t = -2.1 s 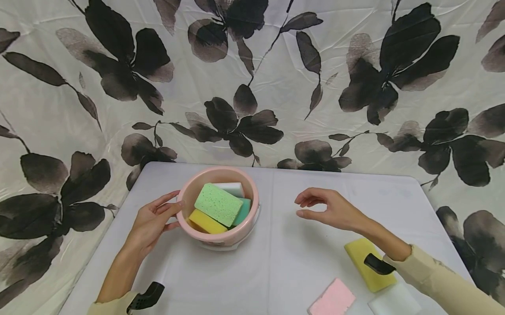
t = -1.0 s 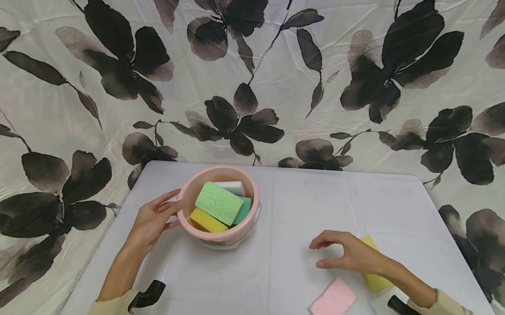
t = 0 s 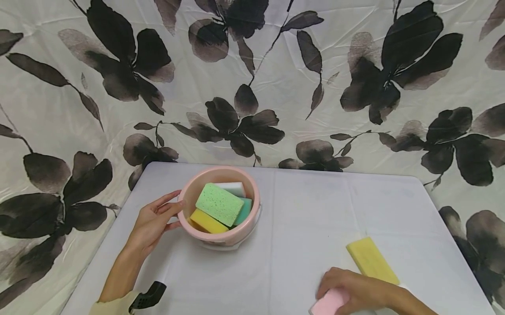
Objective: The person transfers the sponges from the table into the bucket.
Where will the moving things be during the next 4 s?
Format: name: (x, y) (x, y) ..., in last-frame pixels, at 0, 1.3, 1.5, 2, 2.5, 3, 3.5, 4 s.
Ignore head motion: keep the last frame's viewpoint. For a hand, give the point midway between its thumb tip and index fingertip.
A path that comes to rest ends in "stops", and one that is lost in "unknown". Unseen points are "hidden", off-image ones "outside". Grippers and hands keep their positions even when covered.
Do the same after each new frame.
pink sponge: (331, 302) (315, 281) (309, 274) (294, 258) (275, 235) (258, 216) (238, 200) (221, 196)
right hand: (319, 305) (305, 276) (300, 269) (286, 250) (271, 227) (254, 209) (236, 193) (219, 189)

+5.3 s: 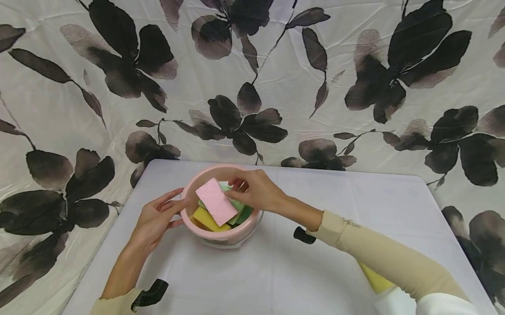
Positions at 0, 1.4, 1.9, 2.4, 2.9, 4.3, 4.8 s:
right hand: (221, 190) (278, 187) (297, 192) (320, 198) (336, 210) (357, 242) (360, 241)

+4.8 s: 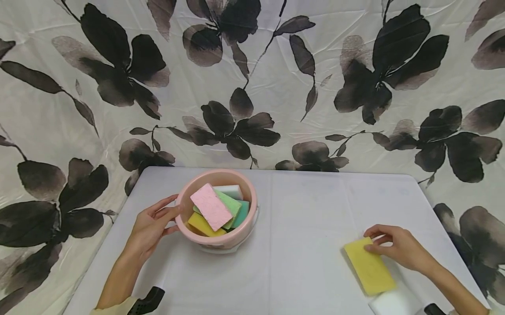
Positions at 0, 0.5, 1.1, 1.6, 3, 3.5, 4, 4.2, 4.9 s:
yellow sponge: (369, 266) (364, 251) (347, 234) (329, 220) (271, 187) (249, 186) (230, 192) (228, 194) (227, 195)
right hand: (354, 241) (352, 228) (337, 210) (320, 196) (264, 164) (243, 164) (224, 170) (221, 173) (227, 178)

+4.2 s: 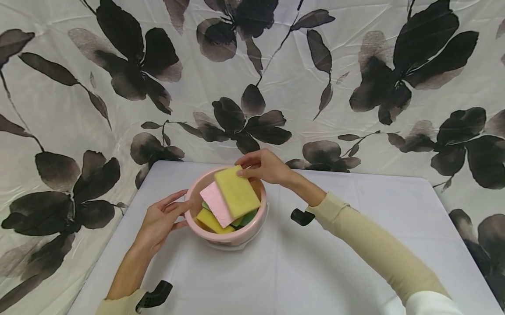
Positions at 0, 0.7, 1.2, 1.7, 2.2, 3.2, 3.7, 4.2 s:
right hand: (231, 170) (236, 175) (254, 176) (271, 177) (291, 181) (333, 203) (349, 218) (366, 236)

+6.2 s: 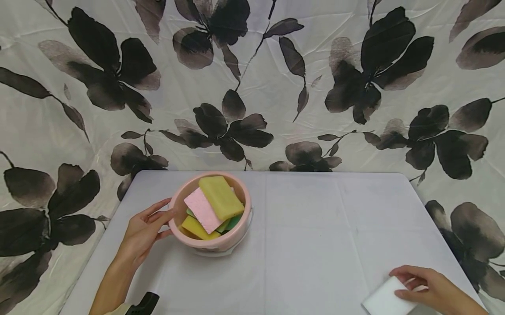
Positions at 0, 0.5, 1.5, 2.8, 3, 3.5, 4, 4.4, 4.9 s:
white sponge: (389, 297) (384, 285) (348, 235) (274, 194) (259, 194) (229, 198) (207, 211) (203, 218) (200, 224)
right hand: (383, 280) (383, 265) (353, 220) (282, 183) (268, 182) (239, 185) (216, 199) (210, 209) (207, 219)

